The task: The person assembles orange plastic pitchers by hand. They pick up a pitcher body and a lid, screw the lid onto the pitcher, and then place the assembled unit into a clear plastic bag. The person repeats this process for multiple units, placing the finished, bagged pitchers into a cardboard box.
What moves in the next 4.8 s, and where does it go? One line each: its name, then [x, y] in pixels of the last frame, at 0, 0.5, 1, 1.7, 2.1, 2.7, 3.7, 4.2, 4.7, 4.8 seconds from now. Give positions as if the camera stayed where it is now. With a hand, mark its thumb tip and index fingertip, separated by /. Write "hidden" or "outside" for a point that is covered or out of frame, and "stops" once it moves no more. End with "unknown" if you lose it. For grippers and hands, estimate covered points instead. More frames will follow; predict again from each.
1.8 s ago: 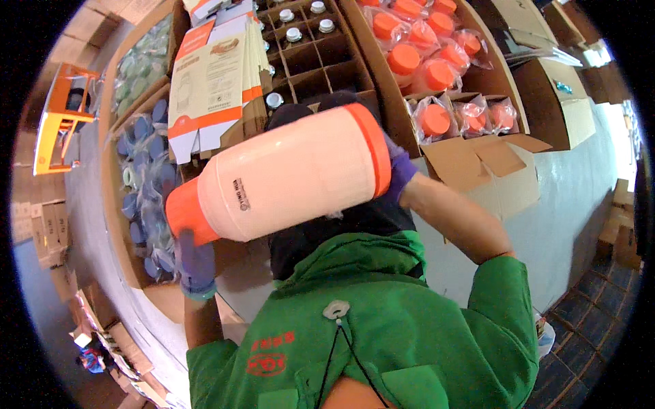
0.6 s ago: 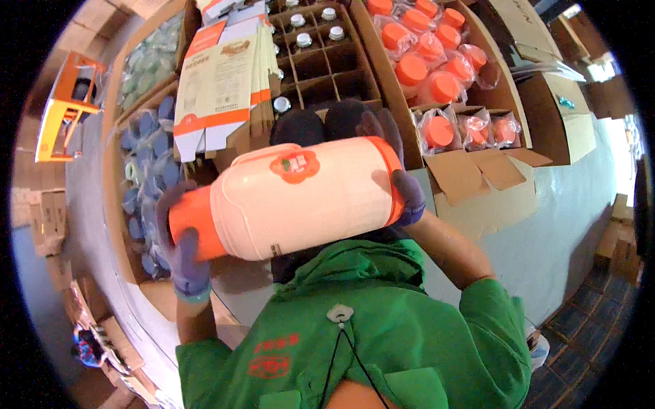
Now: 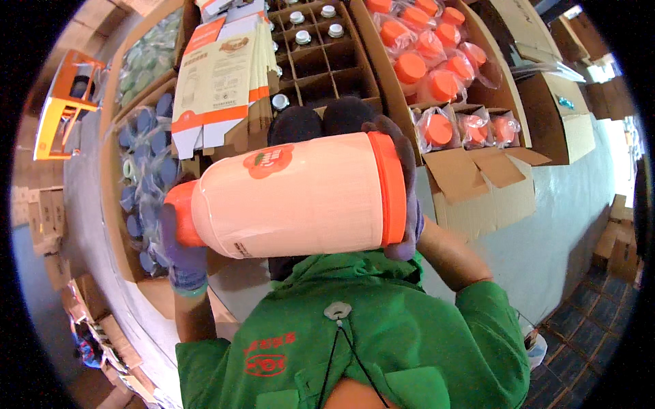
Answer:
peach pitcher with orange cap: [290, 196] [297, 188] [281, 185] [271, 206] [225, 150] [206, 187] [210, 192] [213, 189] [280, 184] [284, 189]
clear plastic bag: [337, 219] [337, 219] [337, 219] [337, 219] [337, 219] [327, 198] [314, 173] [332, 196] [381, 204] [379, 209]
left hand: [166, 217]/[177, 197] [188, 222]/[178, 200] [161, 217]/[155, 201] [196, 215]/[216, 196] [130, 234]/[131, 203] [157, 255]/[125, 267] [170, 259]/[136, 258] [154, 264]/[143, 242] [174, 233]/[173, 214] [181, 230]/[180, 209]
right hand: [395, 243]/[382, 132] [399, 199]/[389, 121] [380, 202]/[372, 123] [349, 210]/[328, 212] [290, 105]/[286, 85] [319, 207]/[332, 198] [324, 222]/[324, 185] [359, 232]/[357, 216] [380, 162]/[378, 155] [392, 152]/[390, 146]

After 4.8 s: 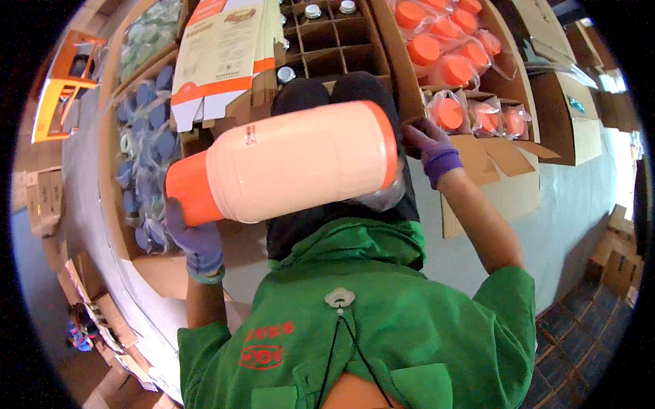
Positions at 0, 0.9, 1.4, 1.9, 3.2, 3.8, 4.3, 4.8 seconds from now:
peach pitcher with orange cap: [287, 164] [301, 171] [336, 177] [334, 173] [338, 162] stops
clear plastic bag: [387, 190] [382, 151] [336, 119] [337, 154] [359, 140] stops
printed cardboard product box: [215, 56] [215, 56] [215, 56] [215, 56] outside outside outside outside
left hand: [176, 205]/[176, 182] [225, 199]/[184, 153] [335, 282]/[360, 280] [267, 89]/[265, 47] outside [410, 41]/outside outside [318, 32]/outside
right hand: [403, 132]/[401, 126] [412, 111]/[400, 112] [332, 73]/[329, 70] [389, 188]/[365, 145] outside outside outside outside

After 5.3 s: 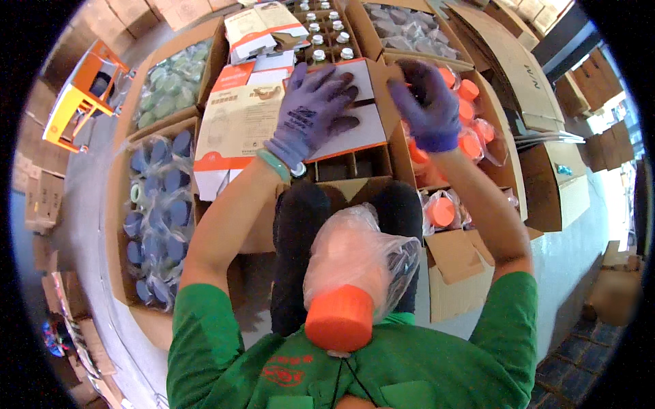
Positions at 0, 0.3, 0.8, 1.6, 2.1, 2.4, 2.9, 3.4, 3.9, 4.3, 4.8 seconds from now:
clear plastic bag: [363, 256] [363, 256] [363, 256] [363, 256] [363, 256] [363, 256] [363, 256] [363, 256] [363, 256] [364, 261] [351, 246]
printed cardboard product box: [343, 110] [346, 124] [380, 130] [378, 66] [361, 129] [349, 121] [352, 120] [356, 123] [350, 124] [352, 139] [342, 120]
left hand: [350, 124]/[353, 90] [331, 107]/[316, 85] [367, 127]/[354, 111] [377, 177]/[360, 97] [339, 150]/[339, 119] [350, 108]/[336, 77] [365, 114]/[332, 67] [362, 78]/[323, 54] [368, 172]/[361, 111] [360, 188]/[374, 152] [348, 184]/[365, 144]
right hand: [389, 86]/[400, 66] [365, 146]/[354, 125] [397, 160]/[390, 144] [442, 126]/[446, 106] [383, 147]/[403, 110] [372, 164]/[384, 123] [386, 149]/[381, 117] [388, 172]/[377, 148] [385, 169]/[374, 148] [398, 285]/[377, 263] [353, 257]/[332, 233]

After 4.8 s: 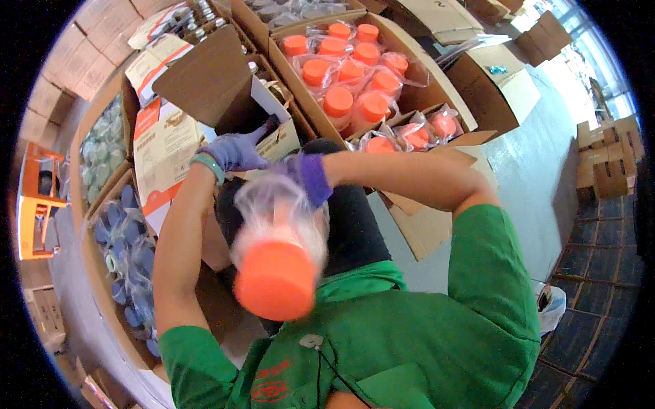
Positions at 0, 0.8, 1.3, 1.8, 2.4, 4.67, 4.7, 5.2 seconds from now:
peach pitcher with orange cap: [279, 245] [222, 97] [235, 114] [261, 128] [459, 21] [412, 85] stops
clear plastic bag: [279, 215] [248, 101] [237, 133] [287, 143] [465, 22] [401, 80] stops
printed cardboard product box: [241, 110] [254, 142] [232, 106] [259, 102] [431, 36] [421, 85] stops
peach pitcher with orange cap: [369, 110] [369, 110] [369, 110] [369, 110] [369, 110] [365, 123] [365, 123] [357, 95]
clear plastic bag: hidden hidden hidden hidden [383, 116] [373, 130] [373, 131] [373, 97]
left hand: [268, 164]/[271, 122] [286, 161]/[271, 147] [272, 158]/[270, 146] [273, 170]/[289, 161] [181, 141]/[166, 110] [222, 221]/[211, 201] [224, 218]/[213, 198] [212, 225]/[198, 204]
right hand: [286, 225]/[254, 210] [247, 103]/[256, 82] [258, 133]/[237, 113] [282, 107]/[282, 89] [471, 58]/[474, 46] [386, 125]/[384, 119] [384, 128]/[381, 124] [378, 106]/[369, 89]

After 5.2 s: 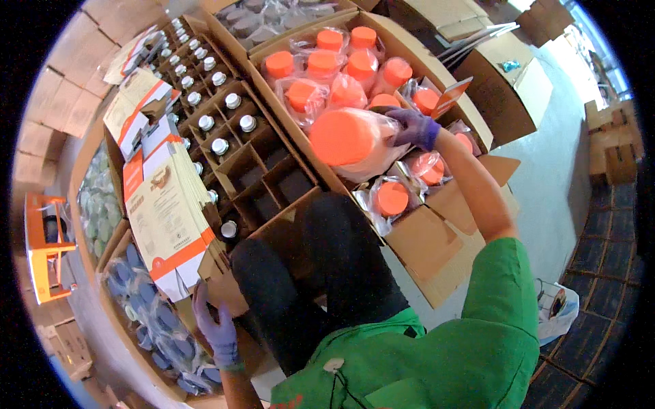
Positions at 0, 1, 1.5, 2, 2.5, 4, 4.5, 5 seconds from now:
peach pitcher with orange cap: [360, 143] [252, 309] [265, 314] [219, 290] [278, 310] [294, 343] [269, 275] [272, 294]
clear plastic bag: [381, 145] [255, 352] [261, 377] [286, 289] outside stops
orange base ring with black center: hidden [311, 279] [309, 302] [239, 248] [330, 315] outside [307, 295] [312, 345]
left hand: [221, 304]/[202, 286] [189, 381]/[166, 339] [260, 386]/[199, 357] [201, 381]/[170, 362] [255, 385]/[193, 368] [254, 330]/[272, 321] [226, 354]/[206, 333] [232, 383]/[207, 359]
right hand: [386, 146]/[374, 120] [304, 342]/[307, 344] [303, 356]/[303, 342] [323, 293]/[323, 284] [350, 335]/[297, 248] outside [325, 337]/[284, 239] [332, 380]/[287, 300]

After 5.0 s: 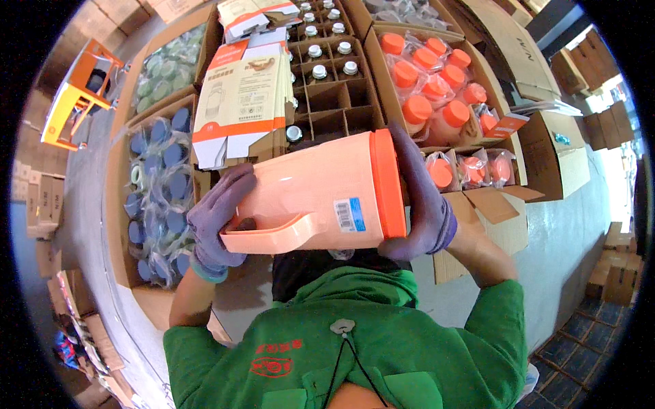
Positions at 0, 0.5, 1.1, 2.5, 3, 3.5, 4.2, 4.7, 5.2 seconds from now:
peach pitcher with orange cap: [307, 199] [278, 265] [356, 240] [353, 246] stops
orange base ring with black center: [388, 184] [333, 288] [391, 141] [334, 157] [346, 161] [350, 147] [339, 151] [342, 155] [326, 202]
silver glass vacuum liner: [319, 73] [319, 73] [319, 73] [319, 73] [319, 73] [319, 73] [322, 81] [317, 68] [344, 149]
left hand: [260, 213]/[250, 178] [278, 218]/[286, 223] [307, 261]/[312, 243] [319, 202]/[300, 132] [340, 197]/[336, 144] [341, 168]/[354, 162] [324, 87]/[321, 74] [259, 75]/[263, 77] [264, 169]/[269, 148]
right hand: [377, 247]/[393, 131] [354, 327]/[325, 310] [371, 202]/[375, 106] [338, 195]/[318, 145] [360, 133]/[339, 119] [367, 135]/[360, 126] [346, 143]/[338, 116] [348, 141]/[348, 130] [391, 188]/[406, 93]

